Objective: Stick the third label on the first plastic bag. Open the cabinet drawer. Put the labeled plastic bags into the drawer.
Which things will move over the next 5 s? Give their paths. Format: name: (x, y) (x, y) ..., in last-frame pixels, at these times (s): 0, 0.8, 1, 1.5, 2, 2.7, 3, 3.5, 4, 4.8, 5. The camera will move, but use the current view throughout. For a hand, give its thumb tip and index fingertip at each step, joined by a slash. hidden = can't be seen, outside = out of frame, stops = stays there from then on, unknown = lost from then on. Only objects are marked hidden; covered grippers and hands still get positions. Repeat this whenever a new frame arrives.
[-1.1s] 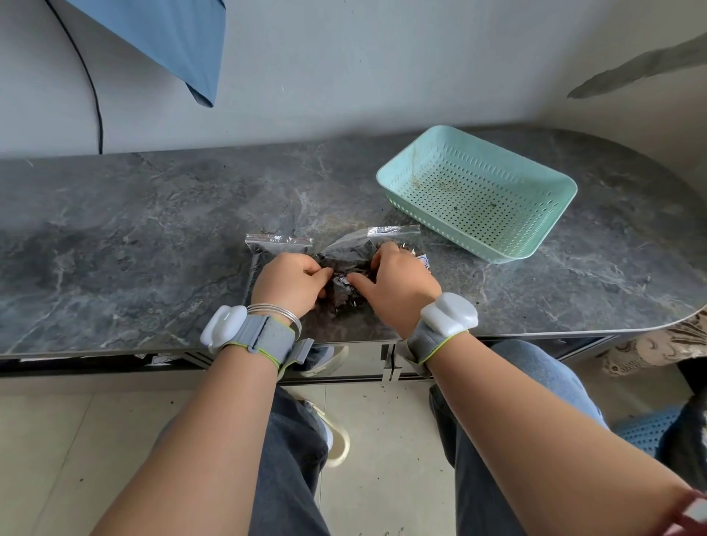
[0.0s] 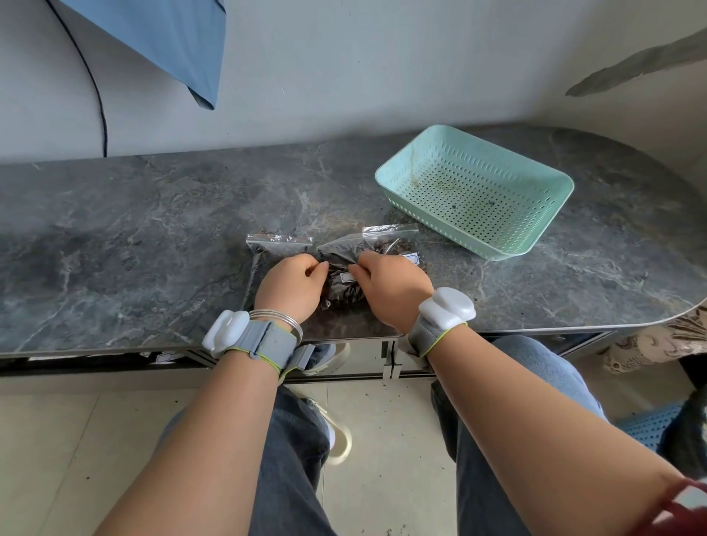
small labeled zip bag of dark bits: (274, 256) (274, 256) (274, 256) (274, 256) (274, 256) (274, 256) (274, 256) (274, 256) (274, 256) (280, 336) (264, 386)
pair of labeled zip bags of dark bits: (362, 263) (362, 263) (362, 263) (362, 263) (362, 263) (362, 263) (362, 263) (362, 263) (362, 263) (346, 288) (323, 338)
gray glossy cabinet door: (334, 359) (334, 359) (334, 359) (334, 359) (322, 399) (289, 453) (251, 492) (217, 481) (197, 462) stops
left hand: (326, 257)/(321, 280) (345, 263)/(328, 289) (347, 260)/(329, 283) (373, 336)/(371, 358) (405, 346)/(395, 386) (338, 449)/(298, 427) (248, 466)/(213, 433) (229, 454)/(183, 413) (276, 295)/(243, 265) (275, 355)/(271, 345) (259, 408)/(252, 396)
right hand: (353, 261)/(371, 281) (364, 274)/(376, 272) (367, 270)/(381, 273) (441, 304)/(442, 285) (464, 371)/(447, 319) (386, 375)/(357, 328) (369, 395)/(335, 348) (357, 402)/(352, 393) (359, 289)/(384, 247) (361, 294)/(358, 286) (339, 347)/(336, 337)

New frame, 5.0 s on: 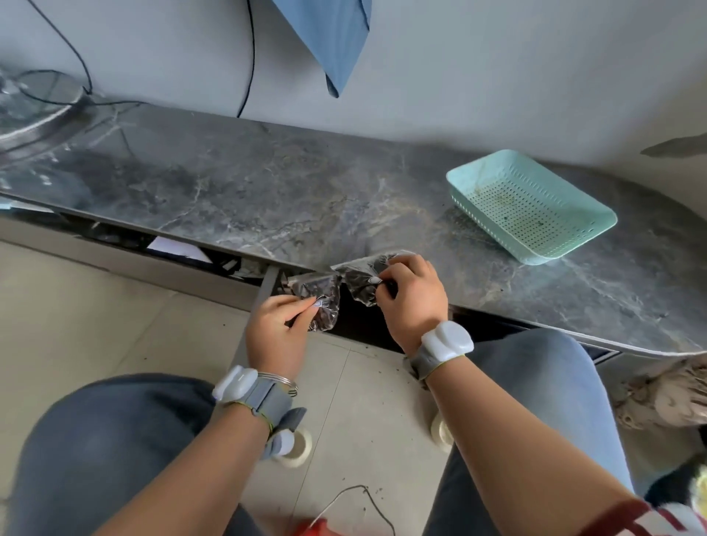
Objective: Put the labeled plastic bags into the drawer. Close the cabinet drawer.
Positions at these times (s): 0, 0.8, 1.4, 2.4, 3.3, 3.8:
small labeled zip bag of dark bits: (317, 300) (332, 308) (329, 315) (326, 300) hidden hidden
pair of labeled zip bags of dark bits: (372, 276) (373, 331) (368, 321) (362, 311) (383, 318) hidden
gray glossy cabinet door: (245, 343) (245, 343) (245, 343) (245, 343) (335, 331) (351, 301)
left hand: (315, 304)/(312, 296) (328, 312)/(332, 305) (320, 336)/(324, 320) (322, 317)/(316, 283) (349, 298)/(348, 317) (381, 250)/(380, 276)
right hand: (384, 282)/(383, 276) (376, 340)/(378, 339) (375, 365)/(367, 327) (373, 345)/(366, 314) (438, 291)/(442, 269) (453, 282)/(454, 262)

